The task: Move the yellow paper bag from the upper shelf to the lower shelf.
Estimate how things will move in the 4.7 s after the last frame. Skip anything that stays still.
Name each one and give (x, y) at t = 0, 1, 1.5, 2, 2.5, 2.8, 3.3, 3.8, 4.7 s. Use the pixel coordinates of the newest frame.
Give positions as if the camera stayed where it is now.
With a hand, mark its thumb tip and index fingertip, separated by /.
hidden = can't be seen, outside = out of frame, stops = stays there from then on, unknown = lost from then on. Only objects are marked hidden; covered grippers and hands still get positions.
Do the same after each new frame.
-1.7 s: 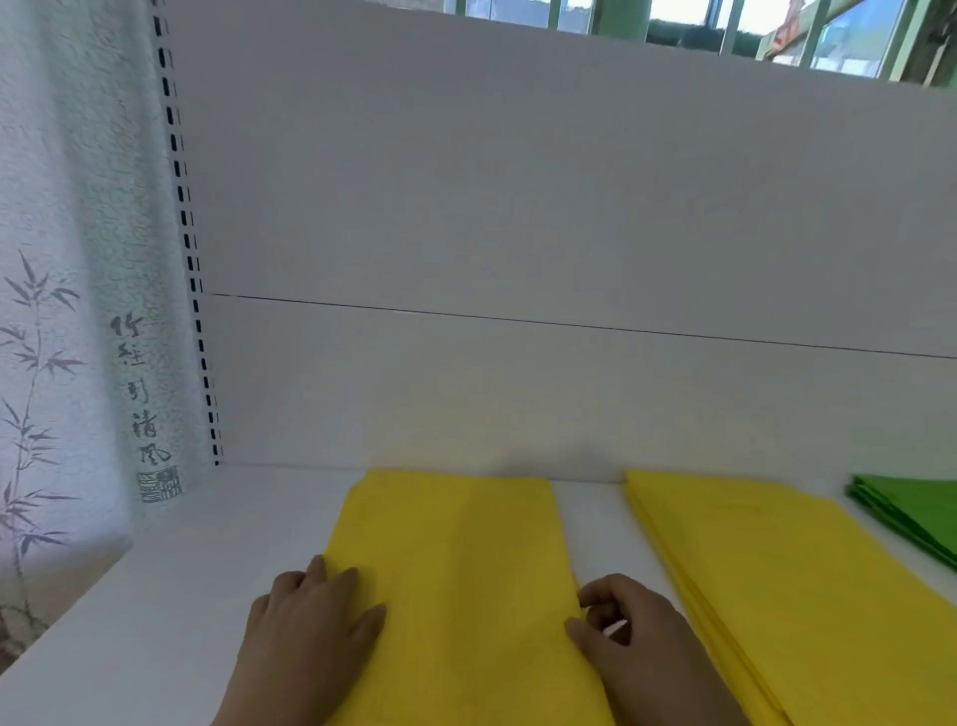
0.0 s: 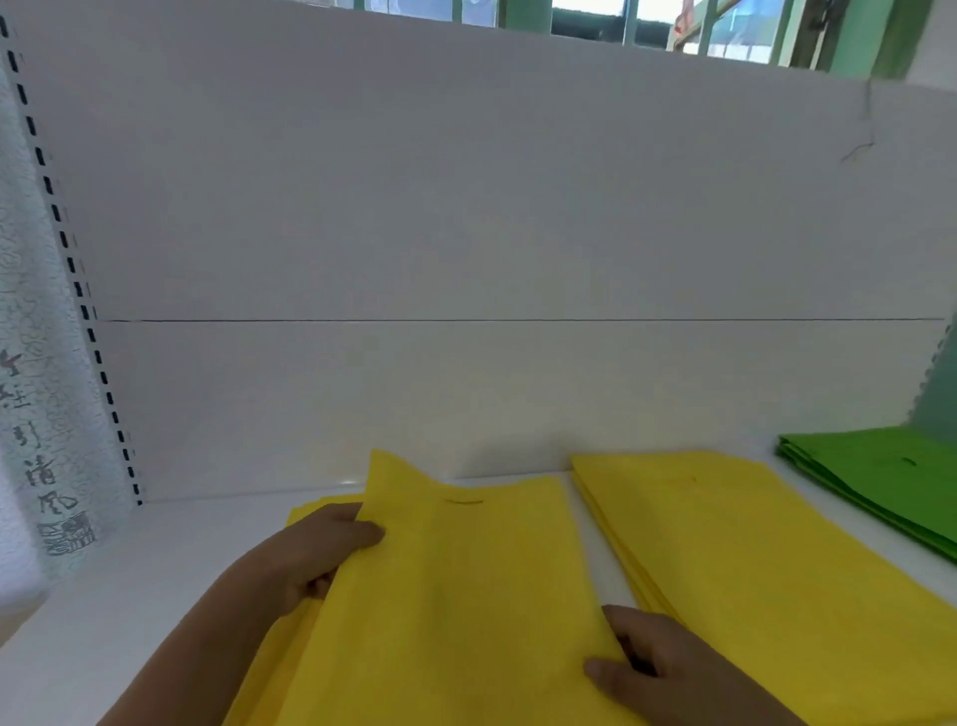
bunch of yellow bags: (464, 621) outside outside outside (789, 575) (730, 583) (721, 585) (731, 558) (731, 558)
bunch of yellow bags: (277, 659) (277, 659) (277, 659) (277, 659) (277, 659) (277, 659) (277, 659) (277, 659) (440, 627)
left hand: (381, 527)/(396, 530) outside outside outside (728, 464)/(722, 481) (663, 505)/(630, 514) (642, 504)/(601, 481) (558, 531)/(570, 550) (380, 648)/(330, 601)

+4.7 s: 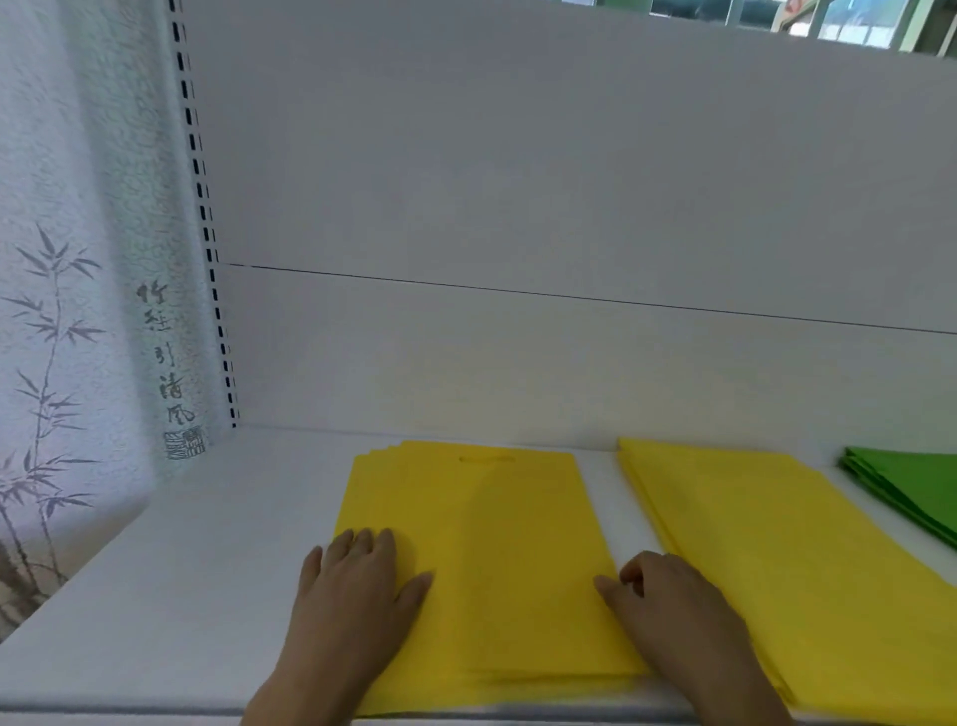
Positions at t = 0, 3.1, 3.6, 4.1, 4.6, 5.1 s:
bunch of yellow bags: (486, 561) hidden (908, 547) (817, 559) stops
bunch of yellow bags: hidden (692, 524) (692, 524) (692, 524) (692, 524) (493, 584)

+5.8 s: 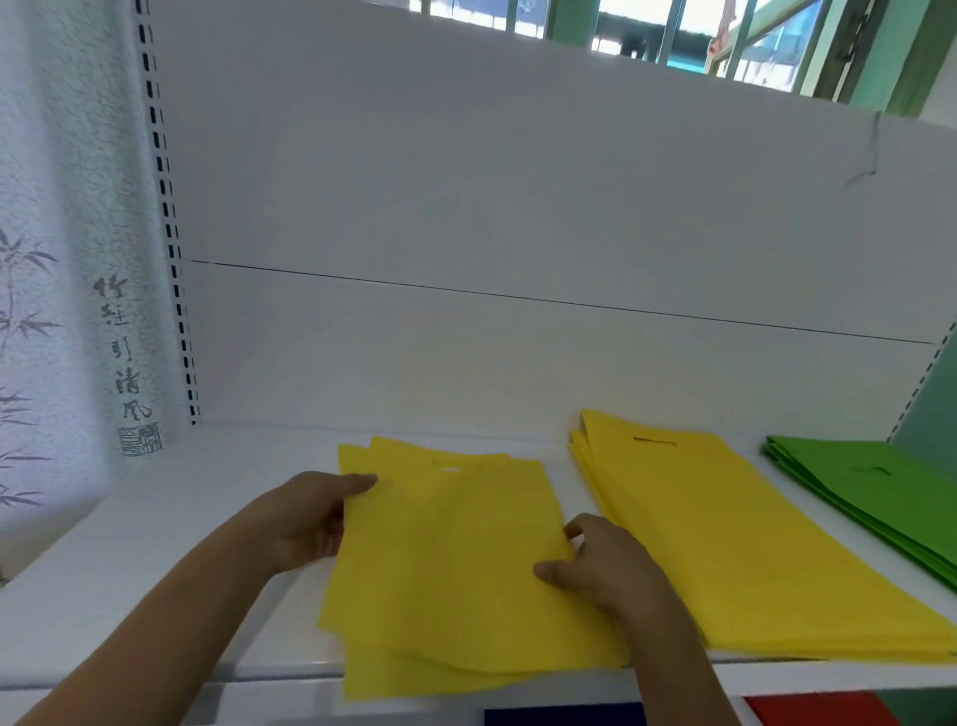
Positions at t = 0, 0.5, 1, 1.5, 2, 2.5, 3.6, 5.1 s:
bunch of yellow bags: (456, 561) (452, 525) (733, 606) (954, 583) (759, 508) (699, 537) (699, 532) (692, 537)
left hand: (374, 483)/(382, 500) (391, 494)/(412, 451) (677, 463)/(683, 476) (863, 451)/(890, 444) (685, 430)/(640, 403) (624, 481)/(583, 466) (643, 448)/(612, 447) (575, 421)/(555, 419)
right hand: (530, 561)/(564, 530) (532, 523)/(550, 532) (931, 661)/(912, 667) outside (848, 478)/(844, 445) (790, 504)/(784, 472) (797, 520)/(784, 489) (783, 436)/(756, 448)

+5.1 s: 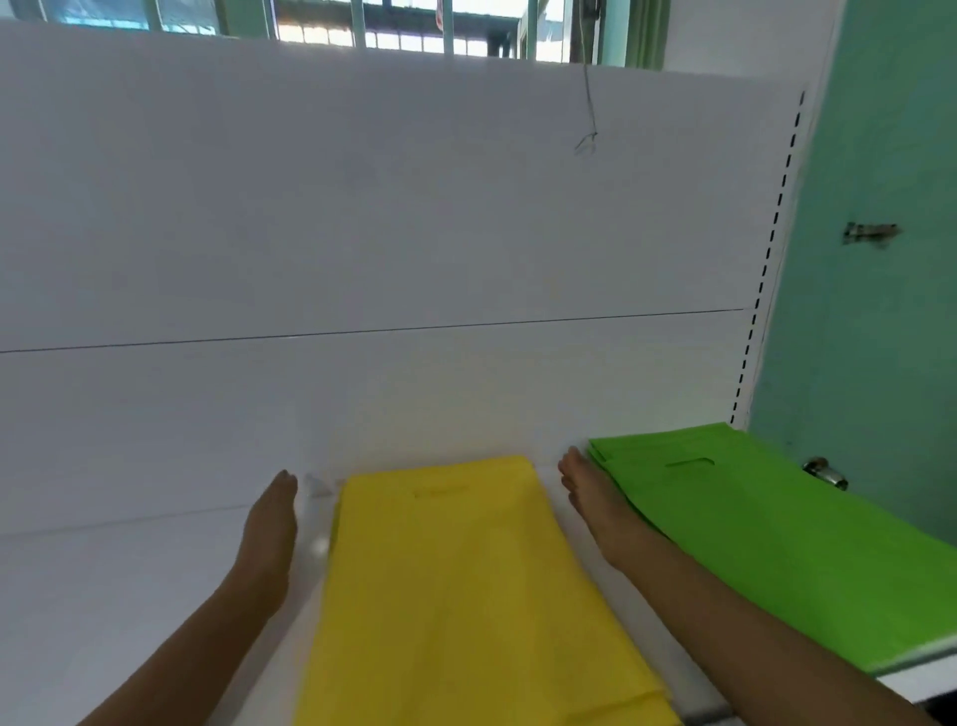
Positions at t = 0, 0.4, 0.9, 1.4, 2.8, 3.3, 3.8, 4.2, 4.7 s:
bunch of yellow bags: (464, 591) (463, 596) (454, 616) (456, 603) (471, 598) (482, 592) (494, 597) (496, 605) (492, 611)
left hand: (295, 478)/(296, 475) (340, 473)/(365, 477) unknown
right hand: (564, 448)/(543, 466) (544, 436)/(525, 459) (584, 527)/(544, 557) (632, 526)/(603, 536) (626, 553)/(587, 560) (622, 544)/(586, 555) (598, 527)/(578, 550) (577, 514)/(562, 541) (589, 531)/(594, 543)

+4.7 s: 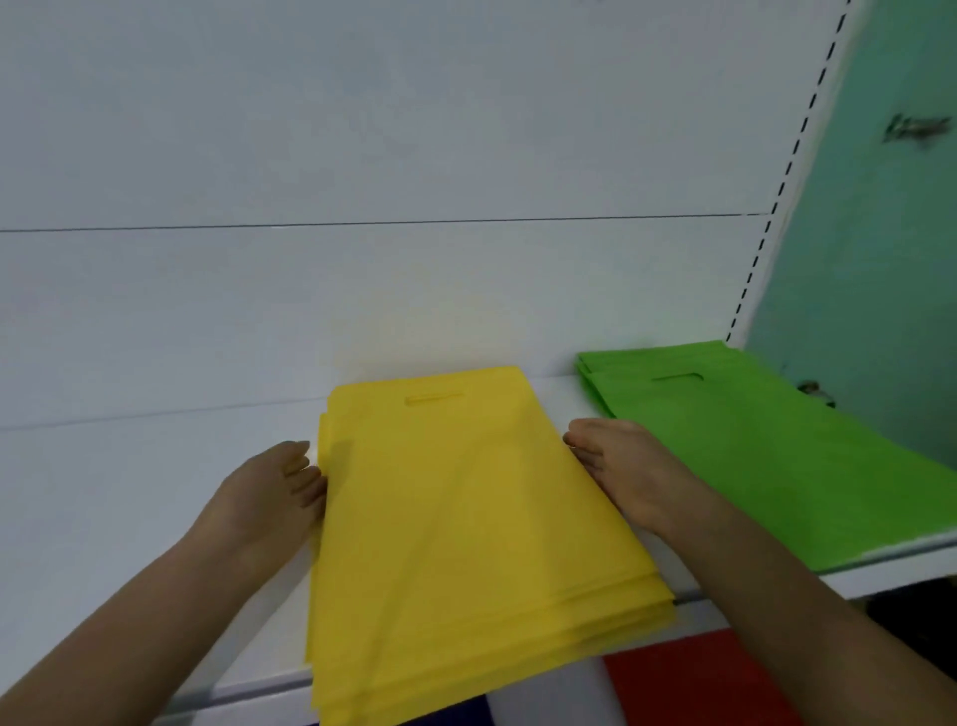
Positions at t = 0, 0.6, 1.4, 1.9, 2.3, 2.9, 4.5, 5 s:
bunch of yellow bags: (464, 509) (444, 501) (441, 491) (437, 487) (427, 502) (421, 481) (434, 487) (432, 512)
left hand: (314, 443)/(329, 445) (340, 455)/(322, 435) (325, 483)/(332, 508) (309, 487)/(319, 502) (366, 612)/(339, 504) (360, 616)/(335, 494) (318, 423)/(318, 446) (301, 437)/(325, 439)
right hand: (564, 436)/(569, 448) (535, 449)/(540, 413) (374, 587)/(399, 531) (329, 571)/(375, 562) (483, 627)/(472, 515) (504, 597)/(487, 497) (549, 389)/(515, 420) (551, 422)/(529, 448)

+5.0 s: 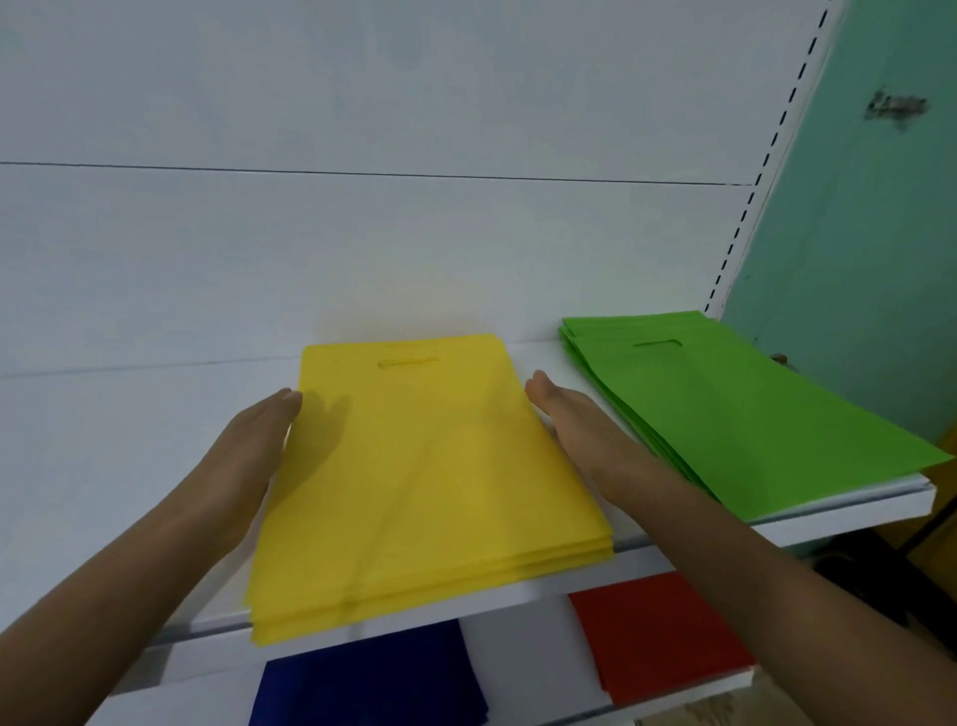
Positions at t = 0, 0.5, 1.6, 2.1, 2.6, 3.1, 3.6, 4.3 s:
bunch of yellow bags: (419, 464) (424, 457) (428, 452) (425, 426) (425, 437) (427, 438) (427, 447) (425, 436)
left hand: (288, 385)/(311, 392) (309, 390)/(332, 414) unknown
right hand: (537, 377)/(515, 401) (544, 375)/(520, 402) (526, 387)/(517, 383) (539, 351)/(519, 373) (542, 374)/(512, 385) (537, 339)/(539, 366) (521, 344)/(489, 375) (541, 342)/(526, 363)

